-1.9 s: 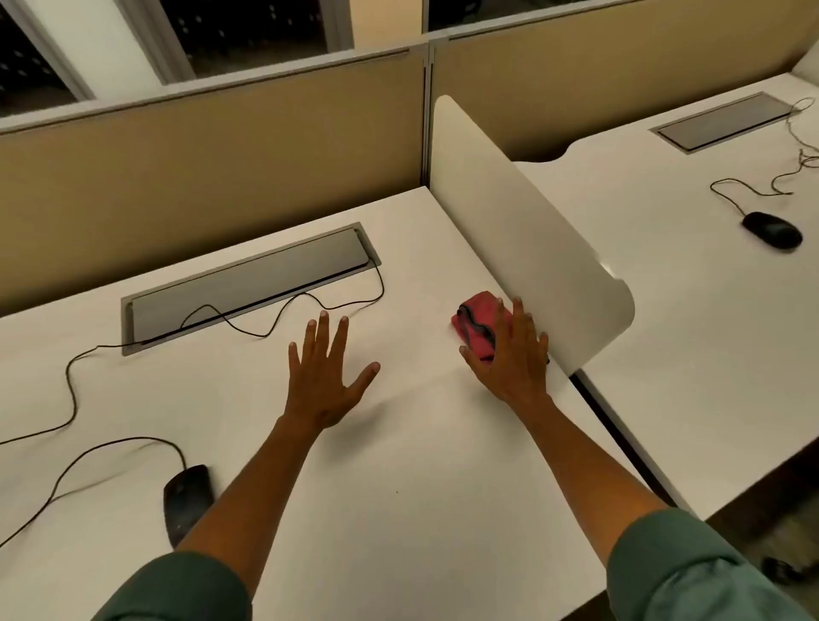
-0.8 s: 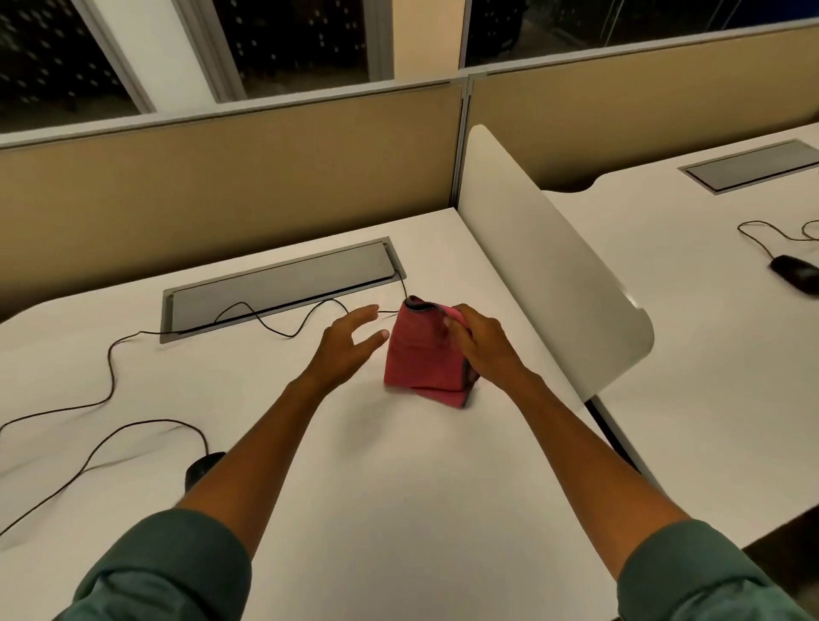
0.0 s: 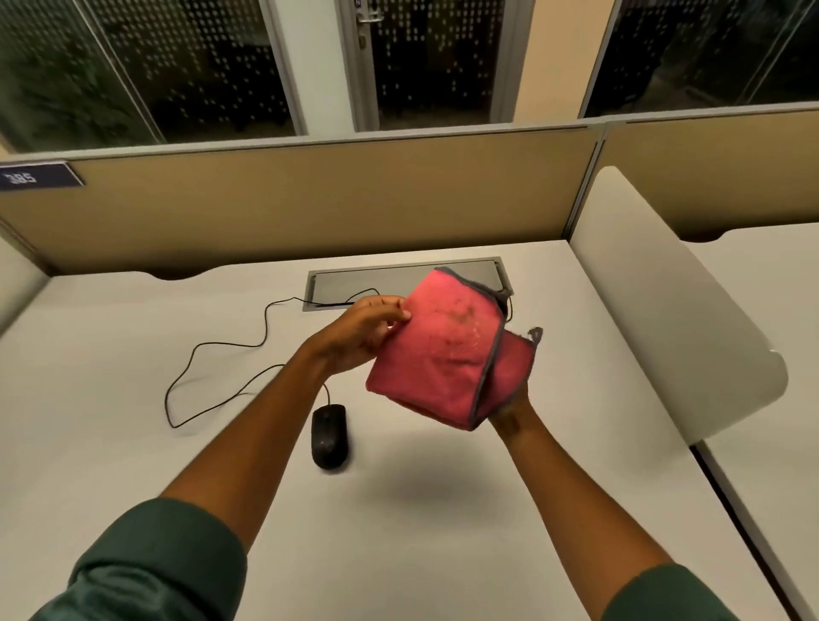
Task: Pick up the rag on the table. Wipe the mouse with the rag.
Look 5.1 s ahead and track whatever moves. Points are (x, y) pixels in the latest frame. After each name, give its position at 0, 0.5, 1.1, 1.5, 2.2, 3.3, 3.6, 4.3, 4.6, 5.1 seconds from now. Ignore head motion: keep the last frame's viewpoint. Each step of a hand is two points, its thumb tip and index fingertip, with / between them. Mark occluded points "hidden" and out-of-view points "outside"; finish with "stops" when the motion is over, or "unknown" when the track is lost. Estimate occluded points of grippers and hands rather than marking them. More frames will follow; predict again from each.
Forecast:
pink rag with grey trim: (448, 350) (406, 379) (401, 406) (427, 400) (421, 395) (340, 449) (320, 462) (326, 464) (341, 461) (356, 457)
left hand: (408, 321)/(405, 320) (376, 338)/(381, 337) (309, 385)/(304, 360) (321, 478)/(292, 401) (325, 473)/(308, 399) unknown
right hand: (518, 315)/(460, 323) (432, 361)/(417, 349) (461, 387)/(417, 371) (484, 381)/(436, 366) (472, 371)/(427, 361) unknown

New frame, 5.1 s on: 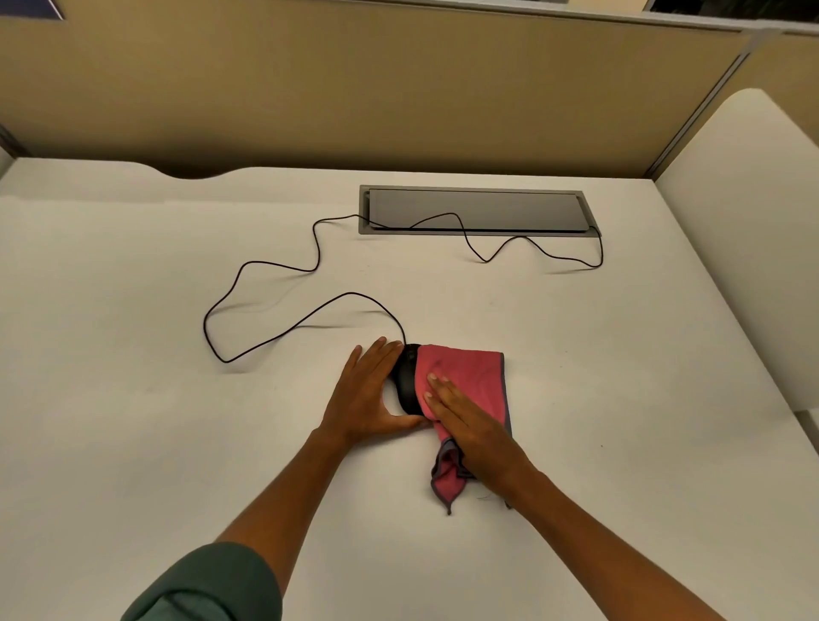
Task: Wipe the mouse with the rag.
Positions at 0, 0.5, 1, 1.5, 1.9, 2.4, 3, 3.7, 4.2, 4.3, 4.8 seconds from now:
pink rag with grey trim: (463, 407) (445, 382) (464, 406) (471, 390) (471, 396) (457, 365) (464, 411) (436, 380) (440, 386) (442, 391) (471, 400)
left hand: (428, 417)/(399, 344) (428, 415)/(402, 343) (425, 414)/(398, 343) (428, 417)/(397, 345) (427, 416)/(397, 344) (429, 418)/(398, 343) (427, 417)/(397, 343) (421, 402)/(386, 333) (421, 405)/(387, 333) (424, 415)/(386, 333) (430, 414)/(397, 341)
right hand: (446, 434)/(434, 389) (427, 415)/(408, 366) (437, 443)/(427, 398) (444, 409)/(437, 367) (447, 415)/(436, 375) (427, 362)/(416, 344) (433, 472)/(414, 416) (392, 382)/(392, 363) (401, 404)/(397, 392) (408, 414)/(400, 401) (444, 417)/(436, 396)

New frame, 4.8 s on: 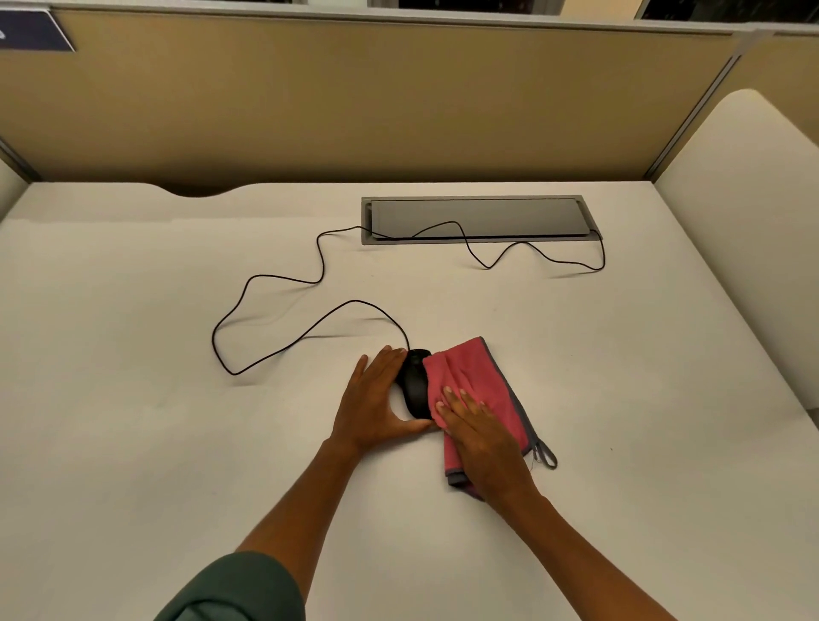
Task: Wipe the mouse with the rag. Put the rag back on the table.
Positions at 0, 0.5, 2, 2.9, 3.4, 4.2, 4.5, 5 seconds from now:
pink rag with grey trim: (477, 407) (454, 363) (459, 404) (526, 380) (524, 386) (539, 387) (585, 363) (631, 363)
left hand: (437, 423)/(401, 351) (437, 421)/(402, 351) (434, 425)/(405, 352) (435, 425)/(399, 347) (426, 406)/(395, 337) (480, 378)/(478, 384) (532, 342)/(535, 367) (622, 359)/(583, 344)
right hand: (451, 425)/(442, 404) (427, 359)/(420, 335) (439, 442)/(427, 418) (480, 410)/(498, 363) (484, 410)/(524, 365) (527, 362)/(533, 378) (609, 345)/(594, 349) (662, 339)/(632, 338)

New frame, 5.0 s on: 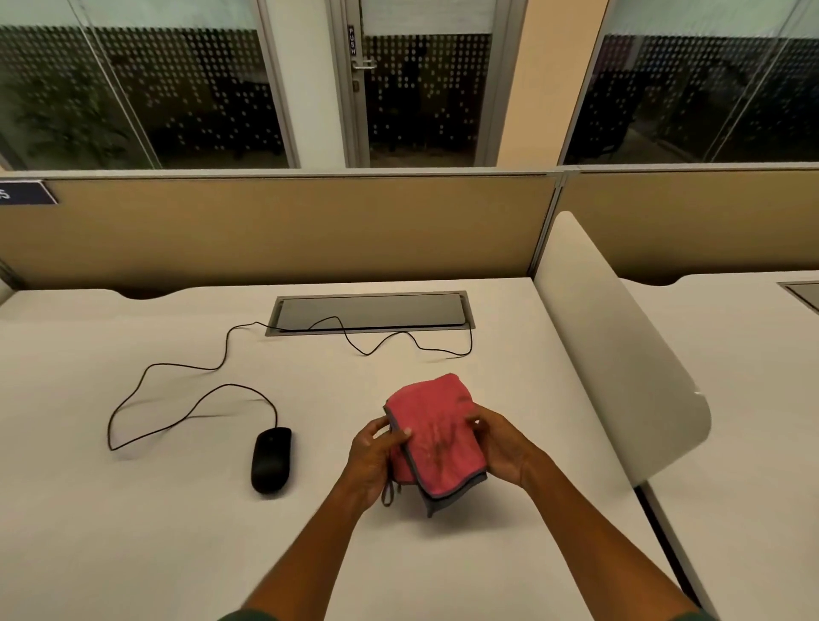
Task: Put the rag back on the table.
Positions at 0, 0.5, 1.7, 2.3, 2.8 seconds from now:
pink rag with grey trim: (435, 438) (450, 410) (466, 422) (527, 412) (561, 400)
left hand: (417, 433)/(405, 421) (421, 424)/(418, 406) (450, 426)/(419, 394) (504, 395)/(490, 385) (539, 377)/(536, 363)
right hand: (455, 416)/(443, 416) (479, 415)/(470, 397) (492, 410)/(504, 388) (551, 415)/(565, 417) (594, 413)/(595, 415)

